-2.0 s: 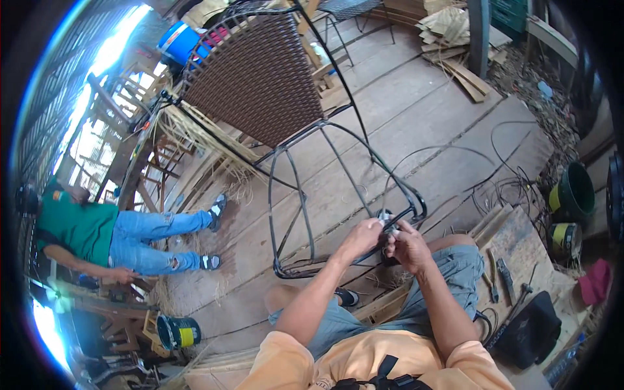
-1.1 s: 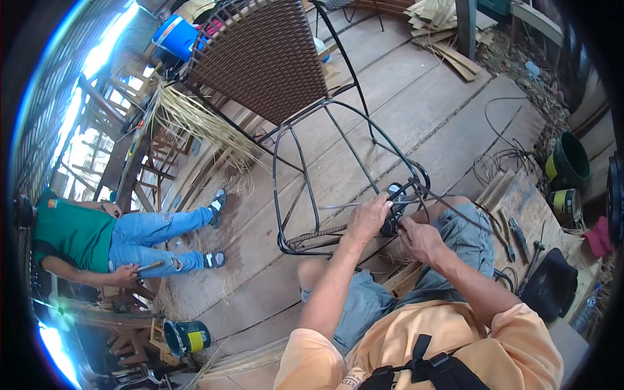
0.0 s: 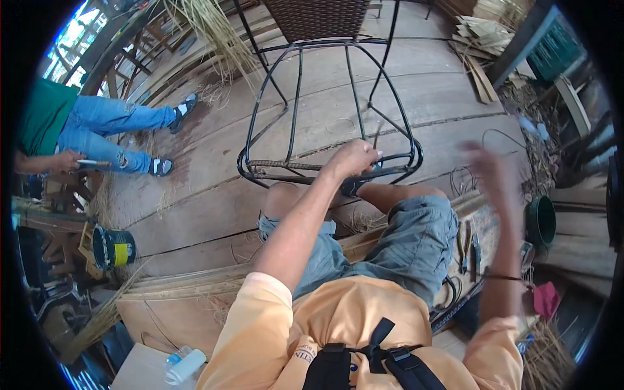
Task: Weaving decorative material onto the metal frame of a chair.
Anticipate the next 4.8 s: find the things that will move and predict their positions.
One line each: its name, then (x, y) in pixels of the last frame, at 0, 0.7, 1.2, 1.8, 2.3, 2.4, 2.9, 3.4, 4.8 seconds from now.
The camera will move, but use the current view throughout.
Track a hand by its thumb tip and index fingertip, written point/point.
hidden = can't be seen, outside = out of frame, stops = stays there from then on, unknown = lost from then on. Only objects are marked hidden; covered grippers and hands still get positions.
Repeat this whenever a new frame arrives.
dark brown synthetic rattan strip: (388, 127) (406, 109) (400, 124) (413, 132) (364, 134) (354, 133) (459, 187) (420, 171) (414, 112)
left hand: (381, 153)/(372, 165) (384, 158)/(377, 169) (380, 161)/(375, 165) (384, 164)/(382, 161) (389, 162)/(387, 160) (392, 161)/(390, 159) (386, 164)/(387, 155) (394, 152)/(385, 157) (374, 160)/(368, 169)
right hand: (495, 157)/(492, 146) (399, 146)/(402, 142) (395, 166)/(395, 161) (428, 146)/(426, 132) (447, 171)/(447, 157) (407, 177)/(406, 165) (531, 198)/(537, 178) unknown

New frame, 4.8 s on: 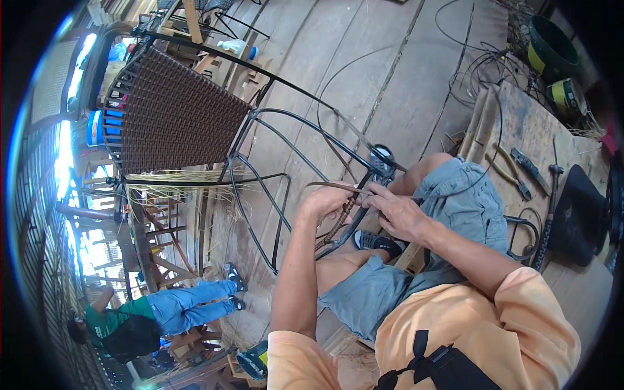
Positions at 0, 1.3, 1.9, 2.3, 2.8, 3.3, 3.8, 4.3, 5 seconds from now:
dark brown synthetic rattan strip: (341, 122) (363, 138) (370, 152) (393, 151) (394, 154) (379, 143) (386, 210) (532, 147) (386, 173)
left hand: (354, 195)/(357, 204) (360, 183)/(364, 200) (355, 192)/(351, 191) (356, 184)/(362, 199) (360, 185)/(362, 199) (366, 182)/(369, 198) (371, 213)/(364, 207) (385, 177)/(394, 177) (345, 209)/(344, 201)
right hand: (384, 216)/(368, 202) (370, 201)/(371, 186) (360, 223)/(346, 216) (380, 202)/(368, 192) (378, 207)/(371, 184) (375, 200)/(369, 192) (428, 243)/(426, 232) unknown

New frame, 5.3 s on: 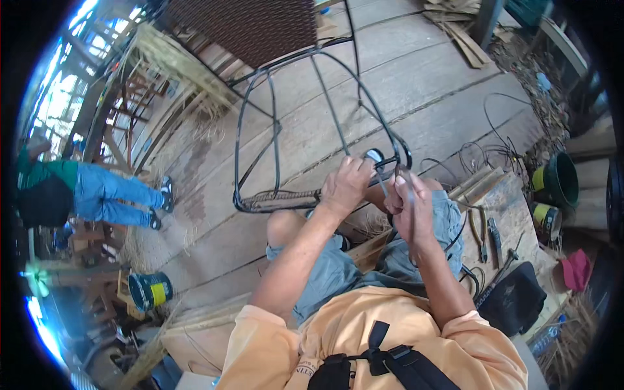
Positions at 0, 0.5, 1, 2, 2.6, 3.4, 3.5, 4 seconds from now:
dark brown synthetic rattan strip: (408, 195) (357, 123) (406, 161) (378, 137) (394, 148) (391, 158) (358, 91) (386, 114)
left hand: (371, 176)/(369, 169) (379, 189)/(383, 166) (382, 164)/(382, 168) (378, 180)/(383, 161) (387, 165)/(384, 160) (393, 158)/(385, 156) (386, 154)/(377, 151) (387, 157)/(383, 163)
right hand: (402, 177)/(393, 180) (347, 105)/(345, 105) (404, 189)/(407, 173) (377, 106)/(373, 115) (410, 166)/(406, 158) unknown

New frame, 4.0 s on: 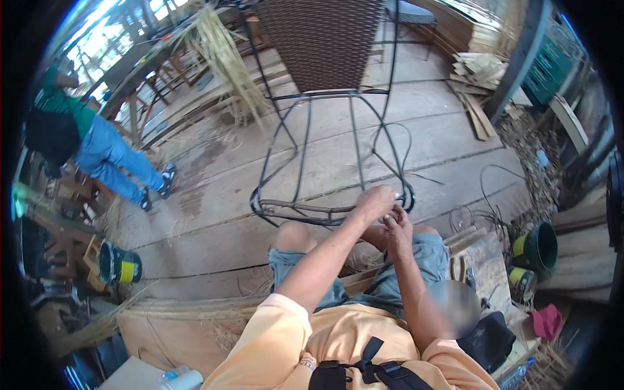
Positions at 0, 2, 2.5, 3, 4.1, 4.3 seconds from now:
dark brown synthetic rattan strip: (402, 161) (454, 213) (393, 194) (388, 212) (420, 192) (418, 205)
left hand: (394, 197)/(389, 202) (386, 215)/(390, 208) (395, 207)/(392, 188) (401, 200)/(392, 208) (402, 223)/(411, 204) (400, 214)/(407, 193)
right hand: (387, 214)/(392, 203) (516, 278)/(515, 264) (496, 205)/(479, 201) (383, 217)/(384, 211) (433, 193)/(422, 192) (430, 205)/(420, 201)

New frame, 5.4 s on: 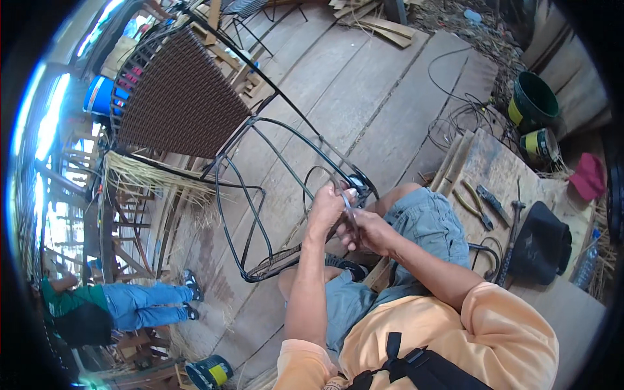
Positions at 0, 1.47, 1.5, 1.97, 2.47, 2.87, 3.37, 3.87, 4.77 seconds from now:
dark brown synthetic rattan strip: (341, 190) (438, 185) (439, 187) (501, 147) (379, 196) (380, 200) (386, 213) (375, 206) (363, 203)
left hand: (351, 191)/(348, 189) (350, 185)/(352, 176) (350, 186)/(353, 177) (344, 190)/(347, 185) (345, 191)/(346, 181) (345, 195)/(347, 189) (345, 199)/(348, 195) stops
right hand: (352, 211)/(341, 216) (588, 209)/(583, 184) (602, 215)/(600, 185) unknown

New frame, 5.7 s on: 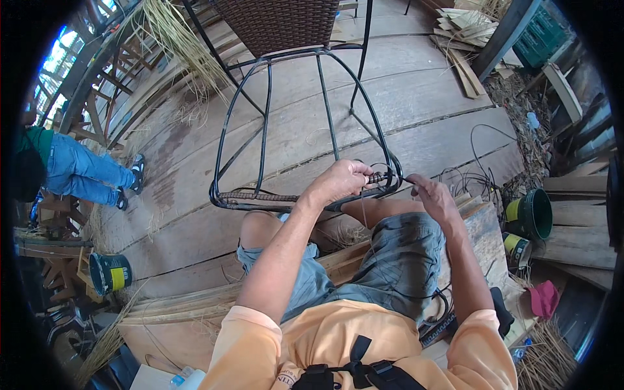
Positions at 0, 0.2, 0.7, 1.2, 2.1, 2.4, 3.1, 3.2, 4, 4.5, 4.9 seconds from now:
dark brown synthetic rattan strip: (369, 214) (367, 216) (366, 220) (366, 226) (364, 230) (360, 227) (359, 232) (360, 232) (361, 232) (359, 231) (361, 226)
left hand: (363, 180)/(372, 174) (366, 180)/(372, 174) (367, 180)/(374, 175) (366, 180)/(372, 177) (365, 178)/(370, 173) (363, 180)/(370, 173) (363, 178)/(367, 171) (364, 179)/(367, 172) (366, 177)/(369, 170) (368, 181)/(373, 171) (376, 182)/(369, 168)
right hand: (420, 188)/(411, 179) (418, 177)/(408, 172) (418, 170)/(408, 163) (415, 163)/(405, 158) (414, 167)/(405, 163) (414, 165)/(405, 161) (407, 166)/(396, 162) (407, 169)/(396, 164) (408, 179)/(399, 173) (408, 180)/(400, 171) (404, 182)/(396, 172)

